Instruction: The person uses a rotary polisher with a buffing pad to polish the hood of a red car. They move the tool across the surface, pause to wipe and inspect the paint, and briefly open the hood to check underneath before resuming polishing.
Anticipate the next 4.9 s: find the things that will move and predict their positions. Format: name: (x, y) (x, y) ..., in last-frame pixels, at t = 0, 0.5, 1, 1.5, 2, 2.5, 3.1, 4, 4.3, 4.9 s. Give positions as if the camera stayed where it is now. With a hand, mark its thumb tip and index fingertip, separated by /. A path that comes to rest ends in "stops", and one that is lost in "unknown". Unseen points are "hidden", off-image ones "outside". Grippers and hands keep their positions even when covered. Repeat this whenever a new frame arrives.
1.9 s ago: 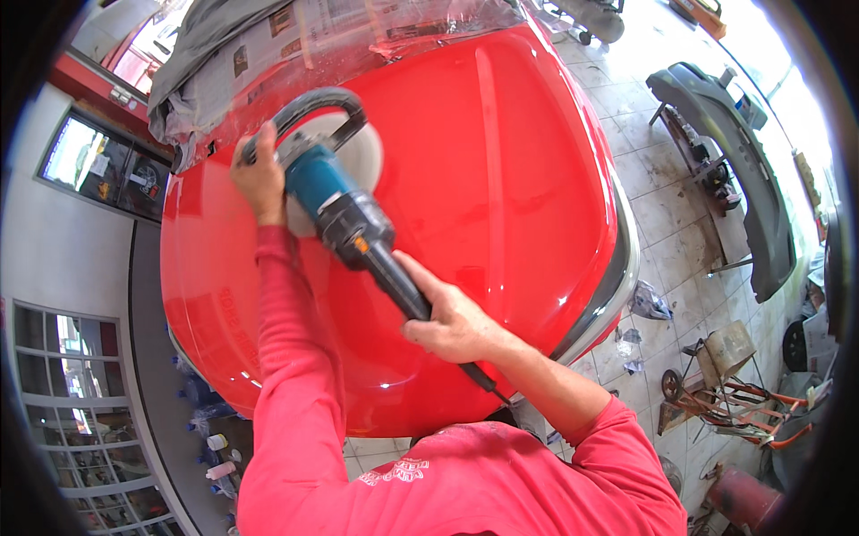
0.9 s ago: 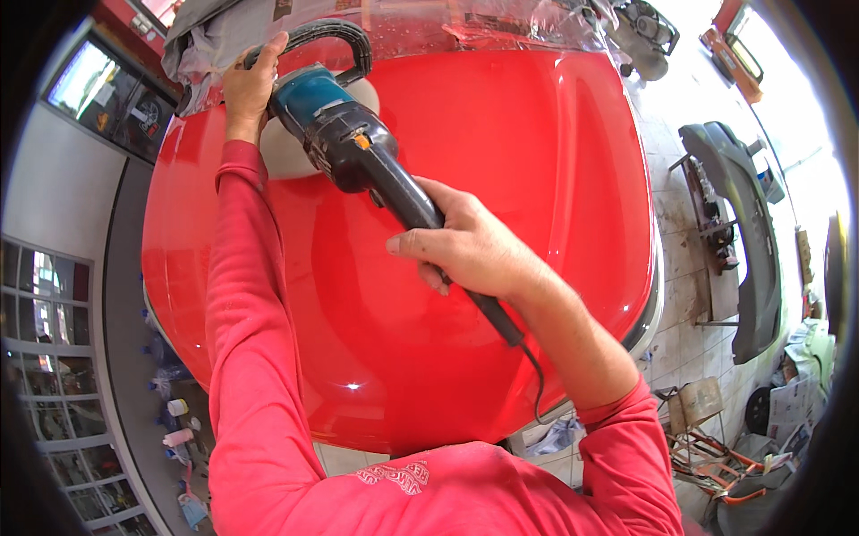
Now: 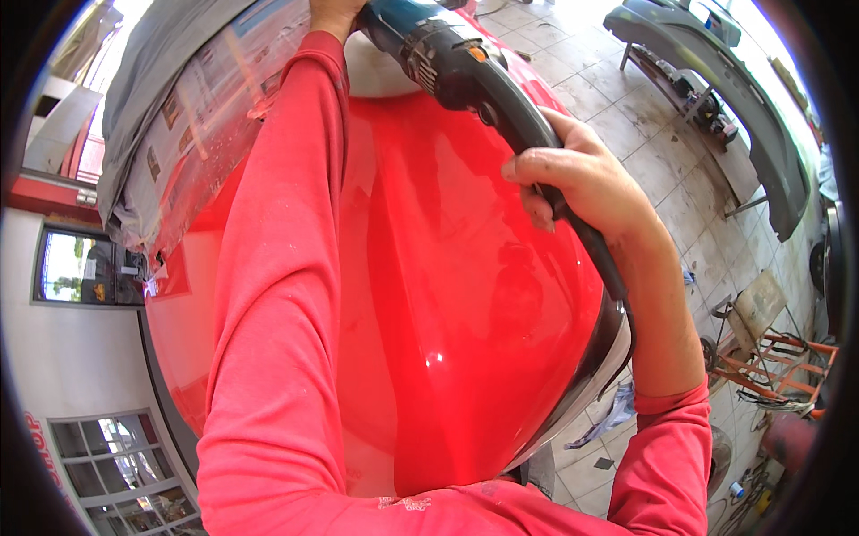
teal and black rotary polisher with wool buffing pad: (427, 43) (450, 27) (401, 57) (295, 207) (214, 278) (273, 207) (259, 223) (305, 261) (410, 374) (364, 495)
left hand: outside outside outside (234, 85)/(249, 99) (153, 188)/(164, 182) (221, 81)/(232, 95) (204, 125)/(223, 127) (226, 153)/(239, 137) (326, 310)/(330, 260) outside/(314, 522)
right hand: (511, 168)/(502, 140) (538, 120)/(536, 98) (497, 172)/(484, 143) (409, 379)/(394, 299) (301, 399)/(287, 340) (372, 373)/(365, 297) (352, 361)/(346, 307) (416, 413)/(402, 354) (516, 483)/(523, 440) (471, 520)/(472, 497)

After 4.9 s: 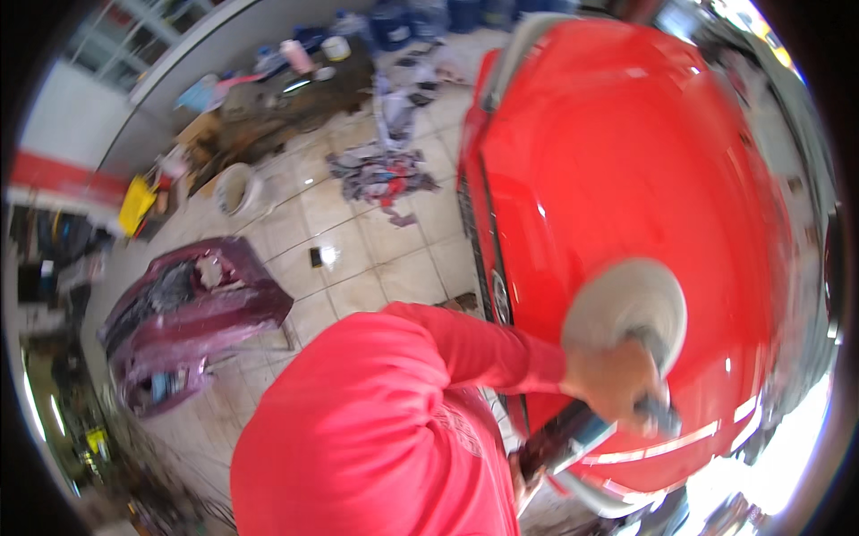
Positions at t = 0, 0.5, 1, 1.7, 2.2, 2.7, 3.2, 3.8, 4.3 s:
teal and black rotary polisher with wool buffing pad: (604, 395) (512, 453) (446, 384) (342, 241) (372, 172) (359, 156) (333, 160) (330, 184) (323, 296)
left hand: (640, 431)/(653, 414) (522, 495)/(547, 480) (463, 420)/(486, 391) (322, 251)/(338, 224) (307, 142)/(317, 127) (330, 79)/(331, 71) (332, 73)/(337, 69) (346, 77)/(338, 74) (366, 203)/(371, 189)
right hand: (518, 452)/(532, 442) (430, 469)/(434, 469) (397, 422)/(405, 418) (368, 268)/(381, 254) (347, 204)/(370, 187) (328, 173)/(350, 164) (297, 159)/(322, 175) (296, 180)/(326, 207) (287, 282)/(318, 304)

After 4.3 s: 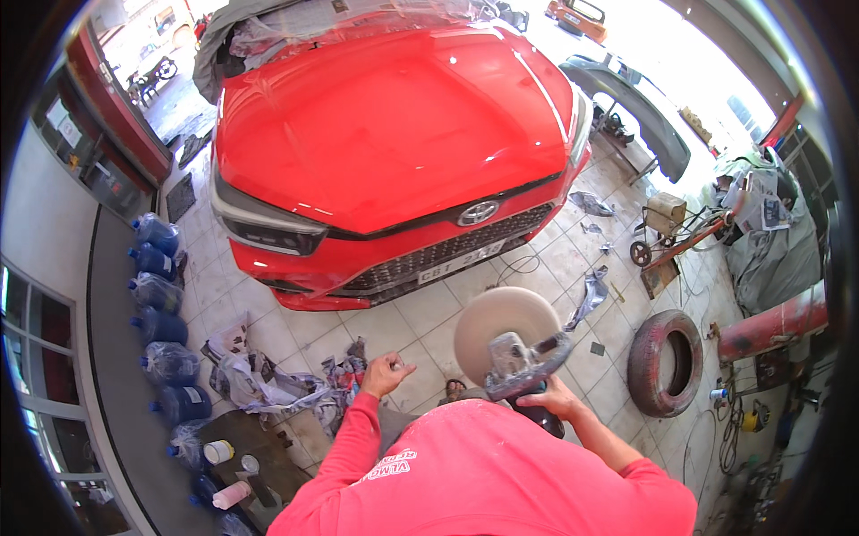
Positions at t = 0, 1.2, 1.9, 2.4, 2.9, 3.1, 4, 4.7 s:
teal and black rotary polisher with wool buffing pad: (518, 368) (594, 324) (651, 307) (668, 278) (675, 228) (673, 208) (655, 154) (611, 109)
left hand: (414, 368)/(396, 370) (504, 207)/(497, 202) (571, 153)/(564, 141) (556, 118)/(545, 108) (551, 98)/(536, 91) (553, 90)/(537, 79) (502, 41)/(485, 34) (556, 90)/(547, 84)
right hand: (519, 402)/(525, 377) (588, 343)/(582, 342) (645, 320)/(640, 318) (661, 279)/(658, 283) (676, 233)/(673, 238) (677, 215)/(672, 218) (659, 161)/(657, 165) (624, 118)/(618, 119)

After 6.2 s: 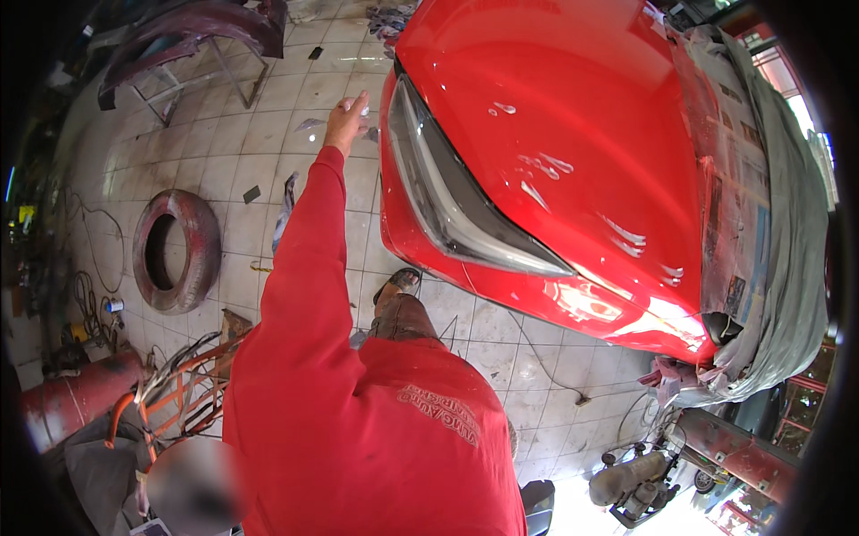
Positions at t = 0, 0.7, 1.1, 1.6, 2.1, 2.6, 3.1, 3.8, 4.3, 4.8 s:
teal and black rotary polisher with wool buffing pad: hidden hidden hidden hidden hidden hidden (484, 415) (497, 441) (509, 439) (499, 438)
left hand: (364, 92)/(363, 102) (537, 86)/(523, 76) (601, 76)/(579, 56) (674, 126)/(661, 103) (576, 41)/(562, 30) (435, 18)/(421, 23) (533, 92)/(525, 68) (618, 198)/(628, 181) (676, 294)/(704, 278) (692, 285)/(717, 268)

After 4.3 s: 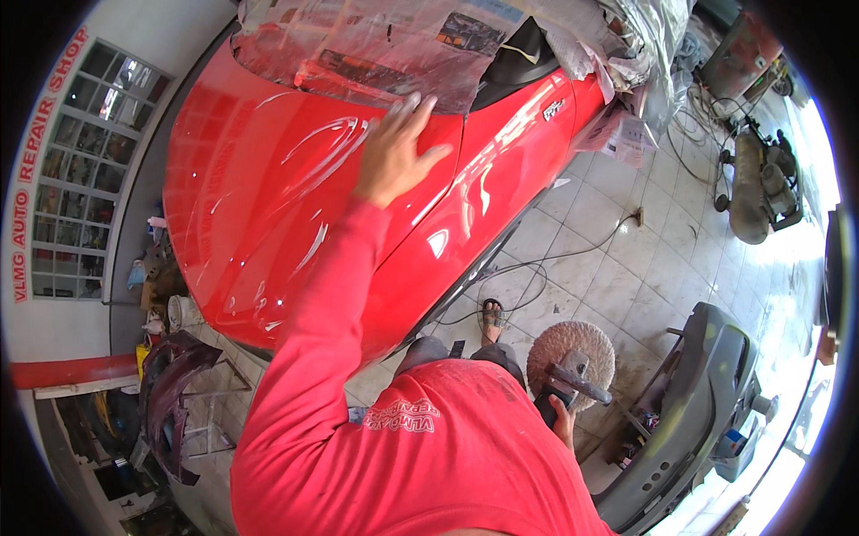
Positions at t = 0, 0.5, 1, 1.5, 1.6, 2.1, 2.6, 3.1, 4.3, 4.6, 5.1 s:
teal and black rotary polisher with wool buffing pad: (566, 378) (559, 386) (564, 384) (512, 405) (484, 407) (358, 405) (346, 377) (378, 346) (234, 436) (217, 417) (209, 382)
left hand: (438, 149)/(422, 102) (455, 101)/(436, 59) (399, 257)/(401, 215) (314, 380)/(296, 343) (312, 387)/(305, 343) (298, 419)/(276, 401) (342, 392)/(325, 394) (371, 405)/(358, 388) (226, 435)/(224, 435) (210, 420)/(209, 421) (204, 382)/(203, 380)
right hand: (552, 398)/(553, 393) (545, 403)/(545, 397) (549, 404)/(546, 400) (516, 437)/(499, 416) (487, 445)/(474, 414) (371, 438)/(364, 404) (387, 436)/(410, 400) (411, 412)/(413, 397) (222, 325)/(236, 323) (230, 309)/(241, 308) (237, 313)/(246, 310)

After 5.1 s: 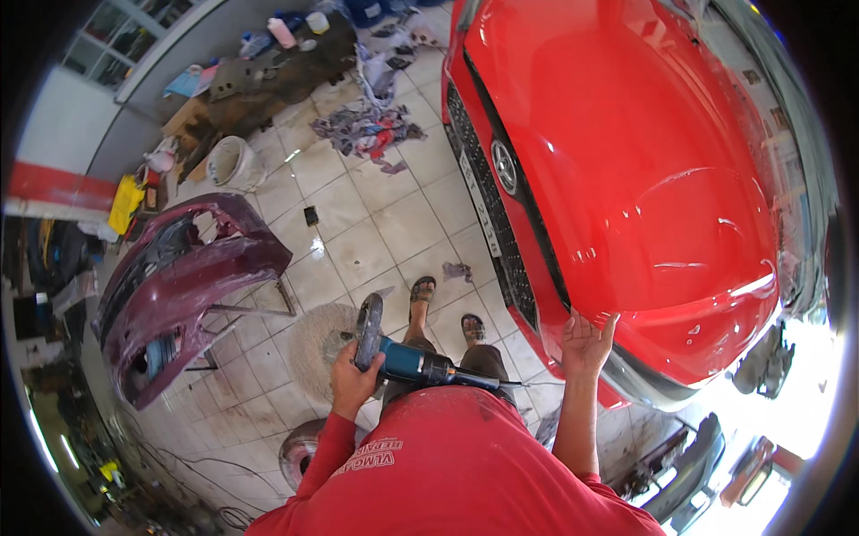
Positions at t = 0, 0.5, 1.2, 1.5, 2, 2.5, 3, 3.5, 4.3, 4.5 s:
teal and black rotary polisher with wool buffing pad: (392, 359) (356, 306) (355, 315) (357, 311) (428, 346) (510, 435) (548, 462) (577, 475) (590, 487) (582, 483)
left hand: (380, 358)/(365, 348) (360, 306)/(345, 287) (350, 311)/(338, 294) (351, 303)/(342, 286) (428, 346)/(428, 324) (520, 450)/(533, 432) (565, 475)/(573, 465) (593, 485)/(598, 475) (603, 498)/(614, 490) (592, 505)/(596, 499)
right hand: (617, 310)/(591, 298) (616, 319)/(596, 301) (592, 250)/(567, 227) (559, 250)/(540, 233) (442, 400)/(454, 392) (461, 461)/(465, 454) (487, 476)/(484, 476) (515, 492)/(513, 495) (544, 503)/(539, 499) (555, 493)/(552, 493)

